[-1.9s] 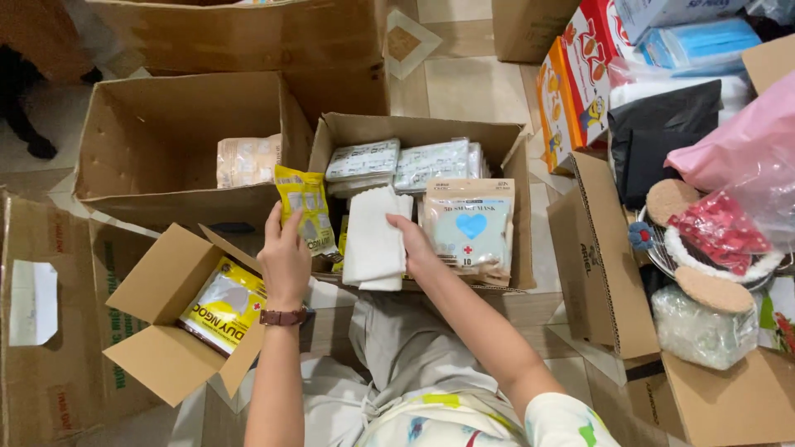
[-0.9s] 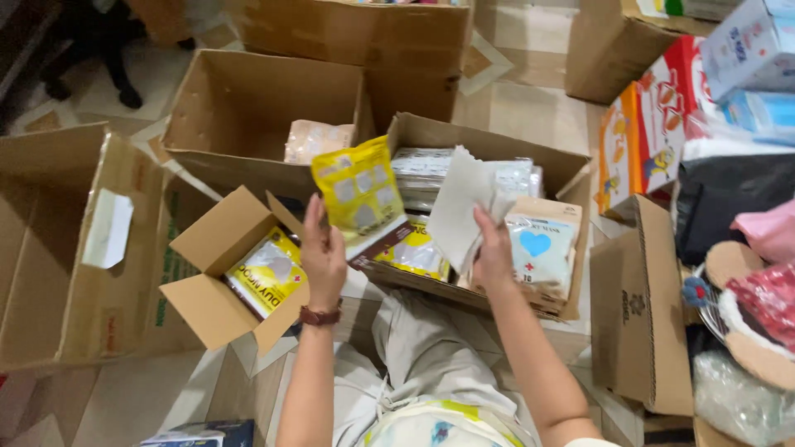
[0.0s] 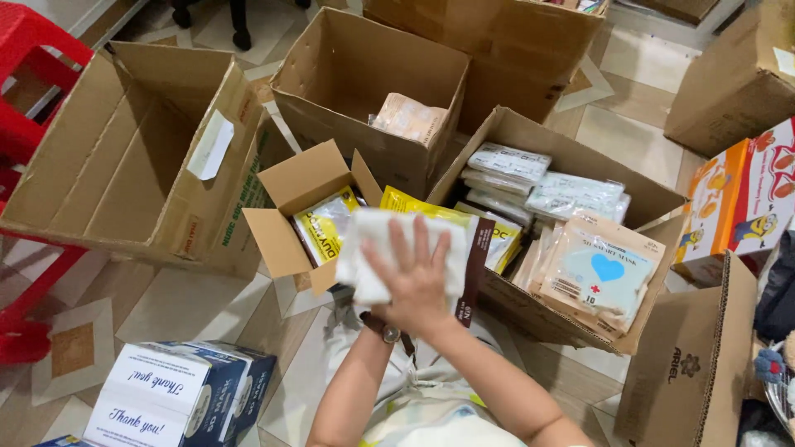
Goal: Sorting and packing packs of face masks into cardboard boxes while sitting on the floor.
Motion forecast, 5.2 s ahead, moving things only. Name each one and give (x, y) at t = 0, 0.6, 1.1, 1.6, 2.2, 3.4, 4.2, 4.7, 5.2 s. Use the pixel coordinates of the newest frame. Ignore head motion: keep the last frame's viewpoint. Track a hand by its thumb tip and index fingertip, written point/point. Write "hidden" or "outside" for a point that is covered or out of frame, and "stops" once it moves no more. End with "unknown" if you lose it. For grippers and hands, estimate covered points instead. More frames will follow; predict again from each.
white cloth: (404, 255) (410, 295) (454, 272) (377, 301) (363, 259) (447, 276) (461, 272) (504, 264) (632, 269)
yellow Duy Ngoc mask pack: (435, 242) (377, 260) (391, 275) (364, 263) (349, 282) (342, 213) (336, 222) stops
left hand: (364, 283)/(369, 238) (361, 265)/(381, 241) (336, 263)/(364, 246) (330, 289)/(360, 259) (332, 266)/(351, 235) (325, 225)/(329, 212) (331, 232)/(342, 223) (329, 228)/(334, 225) (508, 247)/(508, 243)
right hand: (370, 293)/(362, 245) (417, 324)/(389, 288) (436, 286)/(433, 266) (368, 336)/(353, 294) (363, 291)/(360, 253) (465, 262)/(456, 258) (480, 259)/(470, 254) (542, 252)/(526, 242) (649, 281)/(655, 257)

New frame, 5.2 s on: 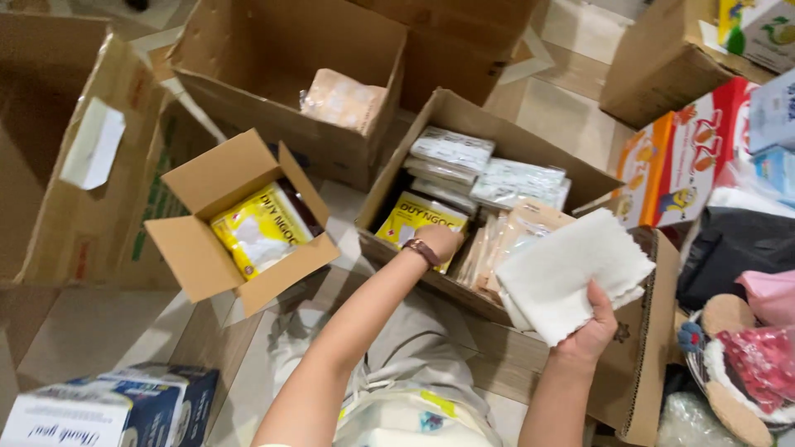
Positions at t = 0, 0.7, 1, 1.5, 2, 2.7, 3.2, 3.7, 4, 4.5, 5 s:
white cloth: (574, 273) (555, 285) (501, 242) (345, 319) (324, 281) (356, 320) (401, 276) (270, 396) (247, 361) (352, 292) (373, 273)
yellow Duy Ngoc mask pack: (416, 221) (437, 225) (449, 211) (347, 247) (310, 330) (295, 295) (306, 316) (297, 286) (245, 320) (306, 294) (257, 259)
left hand: (454, 246)/(455, 240) (444, 244)/(441, 236) (431, 241)/(423, 239) (300, 262)/(326, 245) (294, 296)/(313, 261) (271, 298)/(297, 262) (260, 301)/(295, 269) (286, 336)/(302, 296) (231, 405)/(204, 360) (273, 352)/(292, 260) (229, 275)/(245, 253)
right hand: (590, 288)/(595, 258) (578, 294)/(571, 273) (498, 260)/(499, 253) (324, 353)/(320, 317) (304, 321)/(287, 278) (359, 348)/(354, 312) (406, 275)/(398, 263) (258, 439)/(218, 409) (237, 394)/(207, 359) (345, 313)/(343, 283) (376, 274)/(377, 257)

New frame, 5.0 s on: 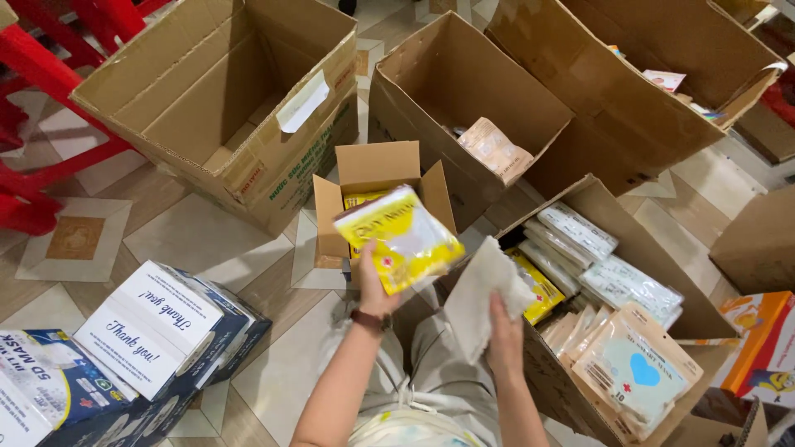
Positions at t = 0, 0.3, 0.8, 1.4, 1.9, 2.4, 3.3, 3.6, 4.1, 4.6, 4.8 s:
white cloth: (486, 296) (496, 309) (497, 307) (527, 311) (640, 336) (683, 372) (681, 372) (621, 329) (507, 310) (501, 267) (488, 312)
yellow Duy Ngoc mask pack: (399, 238) (383, 206) (384, 212) stops
yellow Duy Ngoc mask pack: (537, 286) (537, 286) (537, 286) (537, 286) (537, 286) (537, 286) (540, 284) (593, 266) (520, 262) (467, 316) (456, 288)
left hand: (373, 241)/(388, 229) (383, 220)/(387, 215) (380, 222)/(385, 216) (360, 224)/(367, 226) (541, 256)/(546, 248) (492, 259)/(486, 253) (525, 272)/(517, 267) (567, 258)/(557, 258) (454, 280)/(492, 276) (447, 284)/(464, 259) (437, 274)/(459, 254)
right hand: (494, 297)/(490, 284) (507, 306)/(502, 293) (510, 307)/(504, 292) (546, 311)/(539, 298) (670, 346)/(657, 317) (722, 386)/(704, 364) (722, 389)/(698, 362) (632, 339)/(631, 334) (470, 329)/(494, 291) (464, 292)/(486, 248) (453, 336)/(477, 293)

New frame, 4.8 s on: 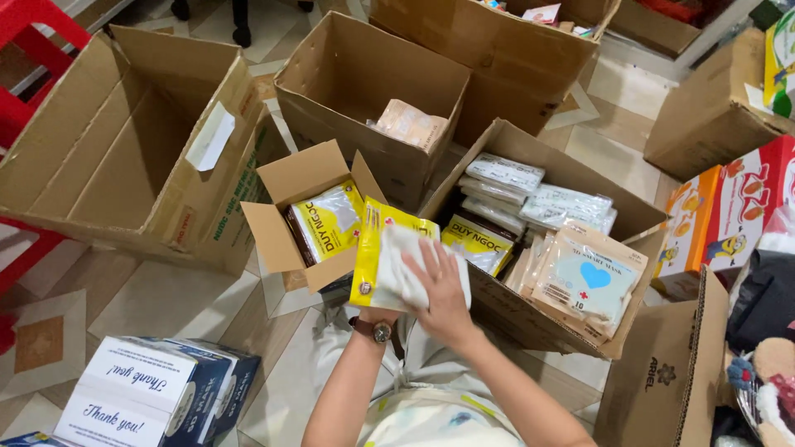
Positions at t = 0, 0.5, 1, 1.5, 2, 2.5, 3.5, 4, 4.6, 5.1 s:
white cloth: (422, 269) (435, 288) (470, 254) (372, 302) (376, 235) (432, 276) (458, 256) (459, 258) (470, 256) (532, 251)
yellow Duy Ngoc mask pack: (391, 258) (392, 251) (403, 267) (389, 245) (368, 287) (397, 232) (317, 214) (331, 216) (327, 216) (318, 217)
left hand: (375, 252)/(394, 228) (362, 245)/(383, 226) (361, 263)/(383, 252) (345, 286)/(384, 258) (341, 273)/(362, 238) (385, 236)/(372, 209) (309, 235)/(307, 234) (331, 231)/(332, 225) (350, 214)/(353, 205) (354, 204)/(347, 188)
right hand: (400, 302)/(405, 256) (430, 312)/(432, 272) (455, 257)/(458, 245) (347, 345)/(340, 296) (361, 264)/(375, 216) (404, 292)/(409, 264) (469, 249)/(469, 239) (473, 251)/(473, 241) (485, 251)/(482, 240) (548, 249)/(547, 232)

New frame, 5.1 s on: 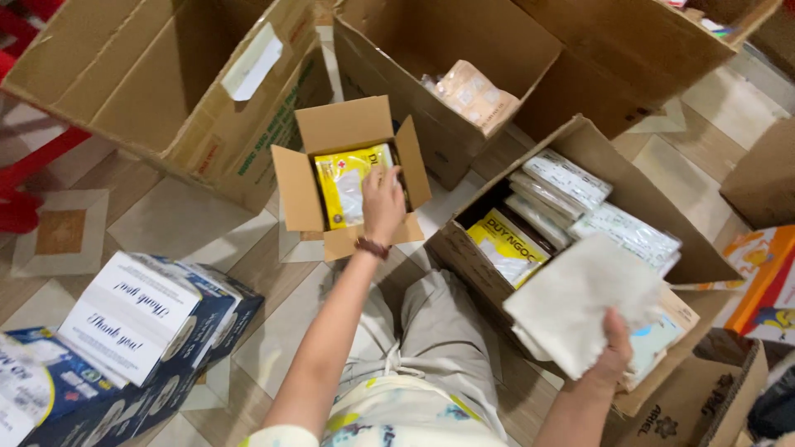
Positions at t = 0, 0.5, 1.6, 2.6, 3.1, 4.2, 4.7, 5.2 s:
white cloth: (584, 304) (643, 339) (652, 347) (429, 316) (416, 270) (495, 289) (366, 312) (434, 324)
yellow Duy Ngoc mask pack: (508, 245) (508, 245) (514, 262) (417, 248) (390, 330) (380, 302) (380, 267) (417, 288)
left hand: (396, 190)/(392, 170) (512, 235)/(506, 228) (489, 240)/(478, 232) (388, 233)/(421, 224) (377, 266)/(406, 244) (348, 262)/(396, 248) (346, 331)/(357, 287) (410, 294)/(393, 239)
right hand: (606, 313)/(609, 285) (676, 356)/(672, 329) (690, 363)/(676, 333) (398, 348)/(405, 314) (395, 309)/(388, 259) (496, 288)/(495, 273) (337, 354)/(336, 310) (433, 293)/(424, 280)

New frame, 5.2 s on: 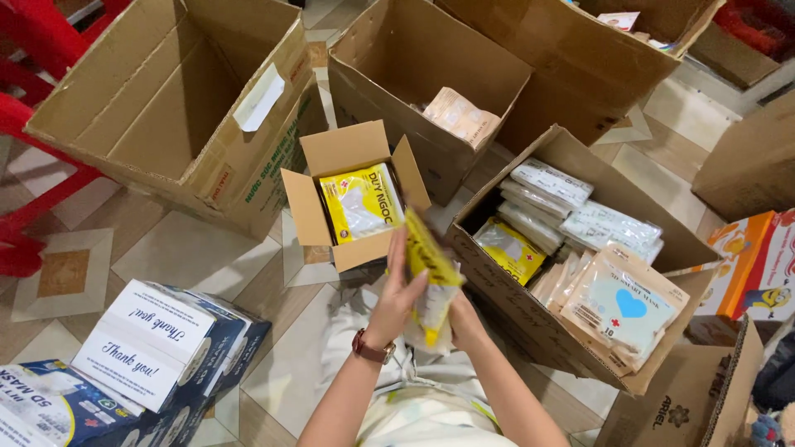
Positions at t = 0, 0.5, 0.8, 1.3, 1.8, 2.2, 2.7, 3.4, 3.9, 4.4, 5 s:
white cloth: (445, 317) (454, 333) (468, 273) (492, 264) (494, 262) (495, 260) (521, 259) (519, 205) (480, 225) stops
yellow Duy Ngoc mask pack: (430, 273) (420, 275) (393, 212) (357, 203) (359, 199) stops
left hand: (426, 275)/(404, 229) (410, 259)/(391, 222) (361, 217)/(361, 211) (357, 218)/(356, 211) (361, 215)/(364, 210) (363, 216)/(367, 208) (389, 211)/(361, 176) (391, 227)/(375, 187) (315, 210)/(296, 192) (348, 221)/(341, 200) (336, 264)/(353, 229)
right hand: (441, 286)/(430, 276) (464, 284)/(450, 284) (493, 255)/(475, 254) (529, 253)/(511, 243) (530, 249)/(513, 239) (531, 249)/(510, 238) (562, 251)/(542, 238) (518, 221)/(523, 212) (484, 223)/(491, 202) (393, 199)/(392, 197) (379, 213)/(381, 201)

